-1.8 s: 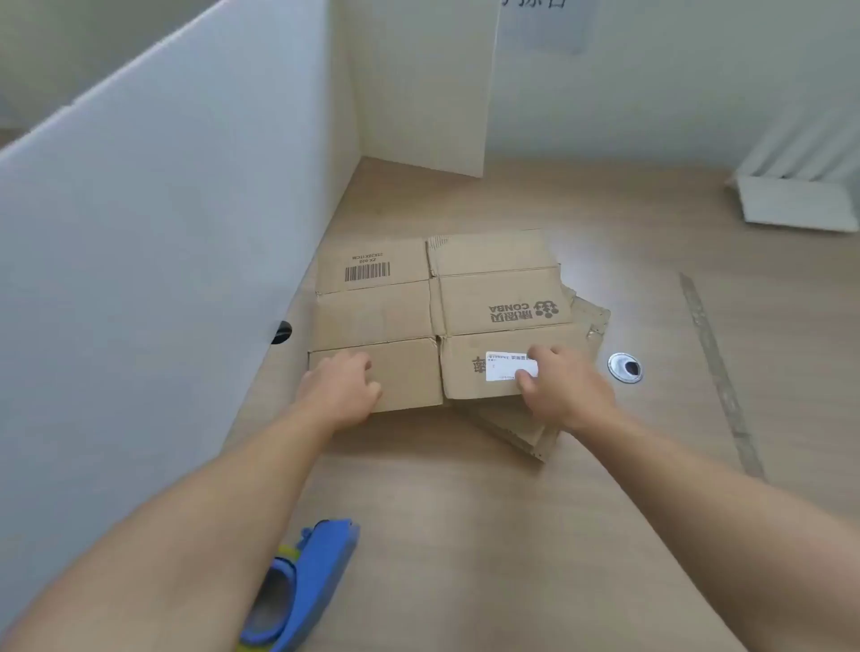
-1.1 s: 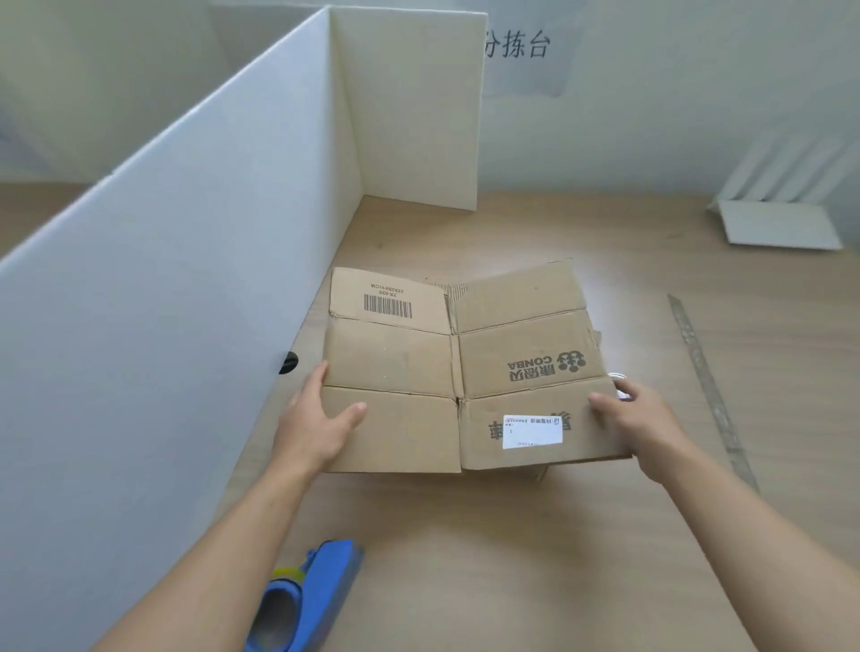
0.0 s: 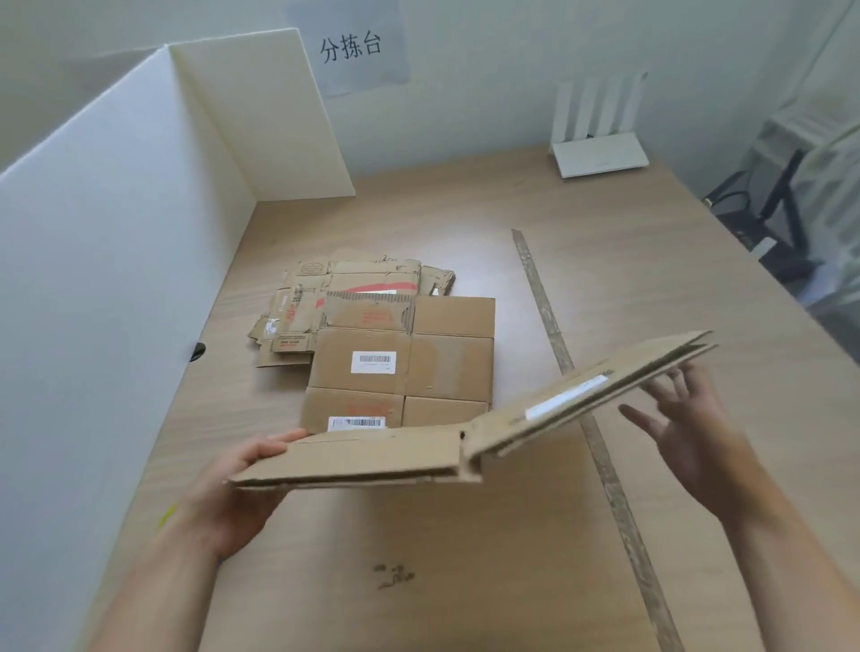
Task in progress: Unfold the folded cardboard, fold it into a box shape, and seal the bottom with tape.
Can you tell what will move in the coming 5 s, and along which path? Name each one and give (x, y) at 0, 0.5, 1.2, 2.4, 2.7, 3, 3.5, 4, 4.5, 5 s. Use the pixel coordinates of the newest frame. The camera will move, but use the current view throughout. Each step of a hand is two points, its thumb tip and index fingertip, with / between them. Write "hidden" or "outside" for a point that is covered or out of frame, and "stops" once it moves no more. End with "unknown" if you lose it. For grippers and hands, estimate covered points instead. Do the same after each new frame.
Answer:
brown CONBA cardboard box: (468, 441) (458, 386) (417, 448) (356, 448) (355, 450) (354, 473) (358, 508) (320, 572) (320, 475) (293, 504)
left hand: (289, 448)/(317, 438) (274, 441)/(289, 407) (324, 493)/(279, 406) (297, 554)/(303, 488) (283, 515)/(272, 453) (303, 489)/(249, 438) (286, 504)/(259, 455) (248, 554)/(235, 506) (269, 452)/(254, 417) (207, 520)/(192, 474)
right hand: (654, 395)/(652, 355) (615, 362)/(643, 369) (520, 410)/(530, 355) (428, 404)/(459, 323) (408, 423)/(438, 333) (421, 338)/(402, 328) (397, 483)/(371, 428) (344, 551)/(338, 497) (343, 442)/(344, 401) (302, 492)/(318, 441)

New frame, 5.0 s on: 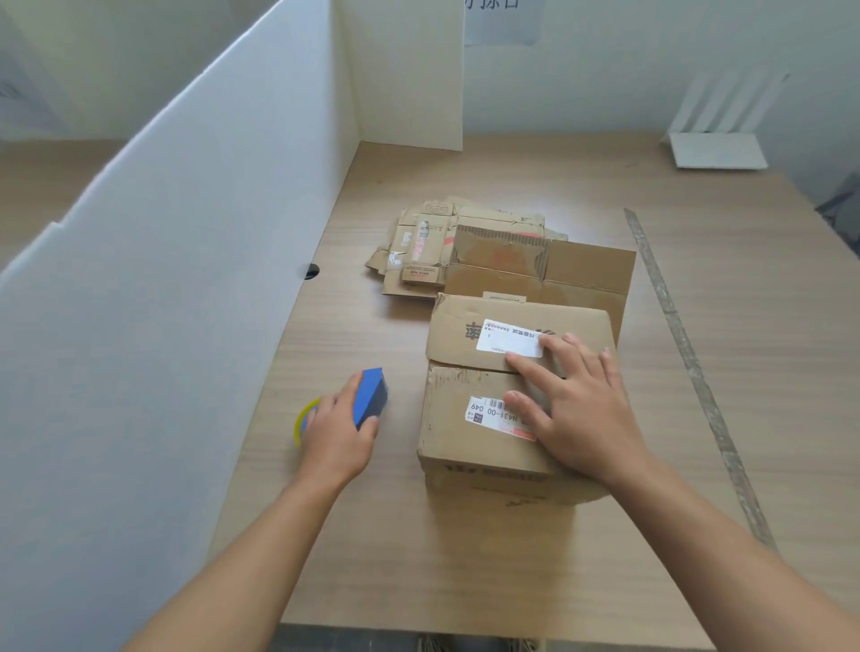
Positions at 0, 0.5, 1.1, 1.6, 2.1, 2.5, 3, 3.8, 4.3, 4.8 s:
brown CONBA cardboard box: (515, 397) (514, 386) (527, 384) (544, 392) (548, 401) (560, 400) (560, 400) (541, 393) (489, 407) (482, 374)
blue tape dispenser: (347, 407) (348, 414) (404, 335) (472, 352) (499, 364) (496, 357) (496, 357) (496, 347) (457, 372) (442, 361)
left hand: (371, 413)/(355, 370) (363, 426)/(354, 376) (403, 358)/(409, 294) (474, 387)/(509, 348) (495, 390)/(539, 338) (503, 386)/(545, 334) (503, 385)/(544, 330) (499, 365)/(537, 306) (454, 375)/(502, 335) (438, 368)/(473, 319)
right hand: (510, 391)/(509, 353) (509, 385)/(508, 346) (535, 357)/(534, 316) (552, 368)/(537, 337) (577, 357)/(566, 364) (654, 361)/(649, 371) (616, 364)/(625, 380) (587, 343)/(601, 314) (520, 415)/(530, 366) (498, 372)/(539, 312)

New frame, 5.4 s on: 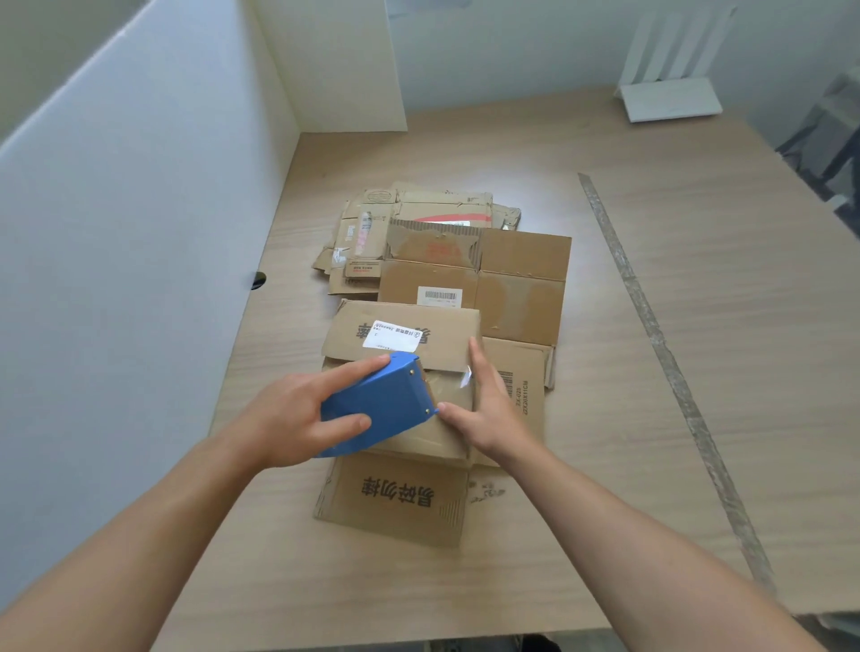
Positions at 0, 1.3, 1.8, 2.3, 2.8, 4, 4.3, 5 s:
brown CONBA cardboard box: (410, 417) (446, 469) (445, 462) (437, 459) (434, 453) (418, 447) (429, 449) (470, 450)
blue tape dispenser: (376, 403) (410, 424) (368, 416) (366, 418) (348, 414) (265, 422) (286, 434) (335, 490)
left hand: (365, 419)/(388, 357) (417, 425)/(444, 371) (378, 414)/(409, 376) (378, 414)/(409, 372) (363, 413)/(395, 373) (282, 416)/(311, 395) (301, 429)/(325, 408) (344, 480)/(371, 452)
right hand: (433, 405)/(471, 333) (484, 448)/(494, 382) (484, 444)/(496, 388) (468, 442)/(465, 384) (472, 432)/(466, 381) (471, 430)/(459, 393) (474, 423)/(460, 377) (458, 454)/(466, 399)

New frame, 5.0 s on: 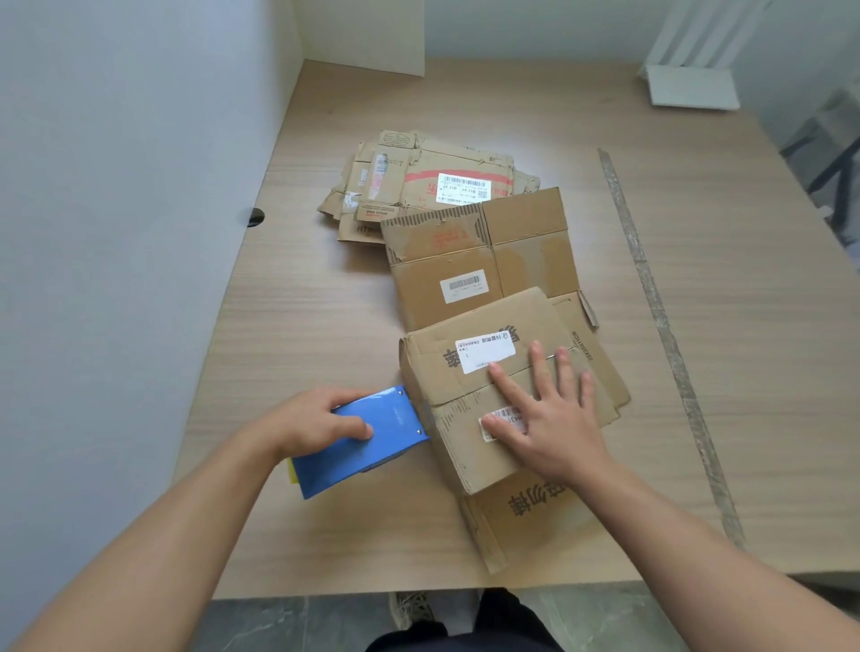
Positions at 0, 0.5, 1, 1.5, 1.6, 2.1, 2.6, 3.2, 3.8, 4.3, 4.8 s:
brown CONBA cardboard box: (504, 410) (507, 408) (519, 401) (531, 397) (533, 396) (546, 399) (538, 400) (542, 364) (553, 363) stops
blue tape dispenser: (357, 441) (386, 440) (349, 448) (345, 440) (351, 435) (363, 418) (386, 405) (421, 399) (482, 401) (509, 420) (442, 428)
left hand: (370, 432)/(394, 406) (399, 425)/(400, 405) (352, 431)/(345, 388) (343, 424)/(334, 378) (349, 422)/(339, 375) (364, 414)/(357, 355) (384, 395)/(378, 340) (420, 392)/(425, 333) (478, 430)/(507, 383) (492, 444)/(531, 387) (472, 426)/(490, 393)
right hand: (487, 414)/(495, 360) (488, 413)/(493, 360) (415, 412)/(447, 361) (450, 420)/(458, 370) (454, 424)/(461, 377) (496, 474)/(483, 428) (506, 477)/(497, 417) (533, 433)/(531, 379) (543, 402)/(542, 341) (568, 400)/(580, 411) (637, 438)/(646, 454)

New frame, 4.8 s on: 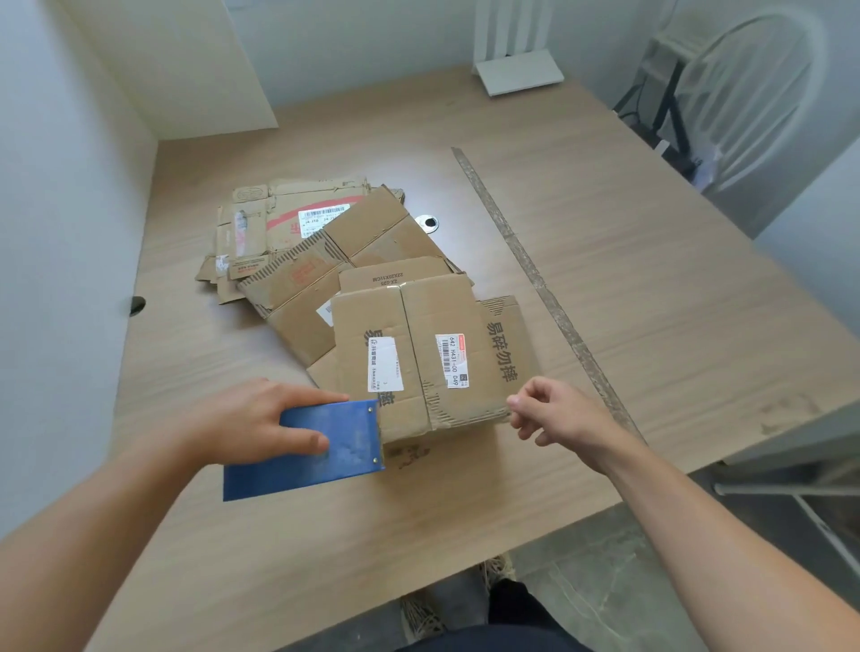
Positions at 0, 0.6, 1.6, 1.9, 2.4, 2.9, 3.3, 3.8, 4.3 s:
brown CONBA cardboard box: (419, 356) (419, 356) (419, 356) (419, 353) (413, 353) (416, 347) (411, 346) stops
blue tape dispenser: (305, 450) (313, 451) (314, 452) (314, 447) (316, 447) (317, 454) (229, 463) (283, 444) (314, 448)
left hand: (327, 439)/(354, 402) (335, 437)/(357, 416) (334, 441)/(357, 418) (334, 436)/(357, 414) (335, 438)/(354, 413) (335, 441)/(355, 406) (250, 451)/(272, 415) (305, 427)/(315, 399) (333, 416)/(330, 408)
right hand: (509, 397)/(519, 409) (500, 400)/(507, 394) (498, 402)/(504, 427) (499, 399)/(500, 377) (446, 419)/(452, 357) (435, 409)/(419, 385) (432, 405)/(417, 379) (431, 410)/(419, 383) (415, 416)/(409, 385)

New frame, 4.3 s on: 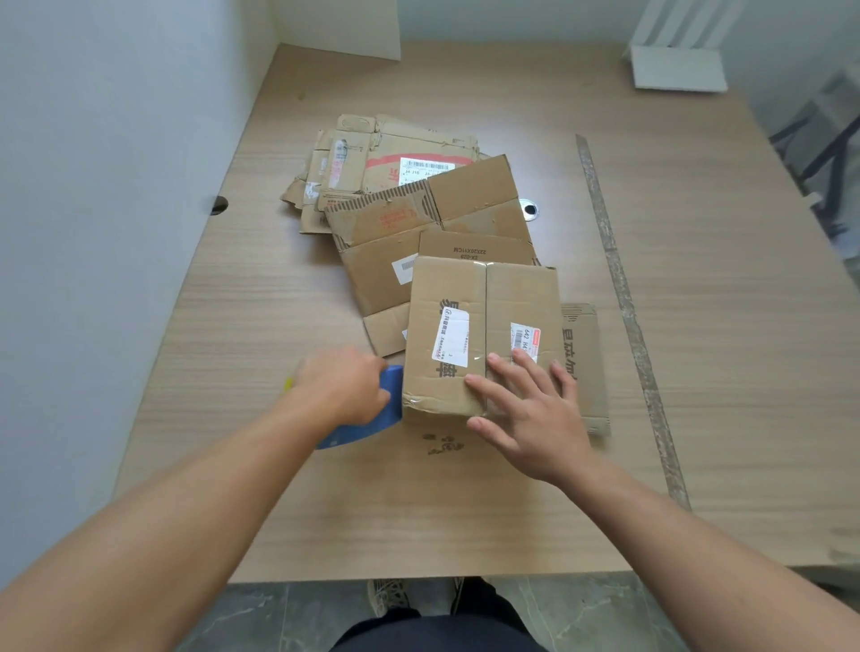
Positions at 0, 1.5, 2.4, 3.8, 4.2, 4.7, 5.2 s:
brown CONBA cardboard box: (486, 339) (511, 401) (579, 462) (522, 418) stops
blue tape dispenser: (356, 409) (309, 403) (324, 411) (430, 462) (470, 482) (512, 497) (457, 512)
left hand: (384, 384)/(381, 373) (309, 377)/(307, 337) (327, 386)/(332, 340) (428, 495)/(438, 420) (469, 515)/(491, 445) (500, 515)/(524, 439) (477, 494)/(490, 453)
right hand: (470, 415)/(470, 379) (427, 397)/(472, 354) (462, 428)/(536, 378) (522, 446)/(504, 385) (504, 425)/(482, 385) (546, 434)/(567, 448) (631, 415)/(651, 433)

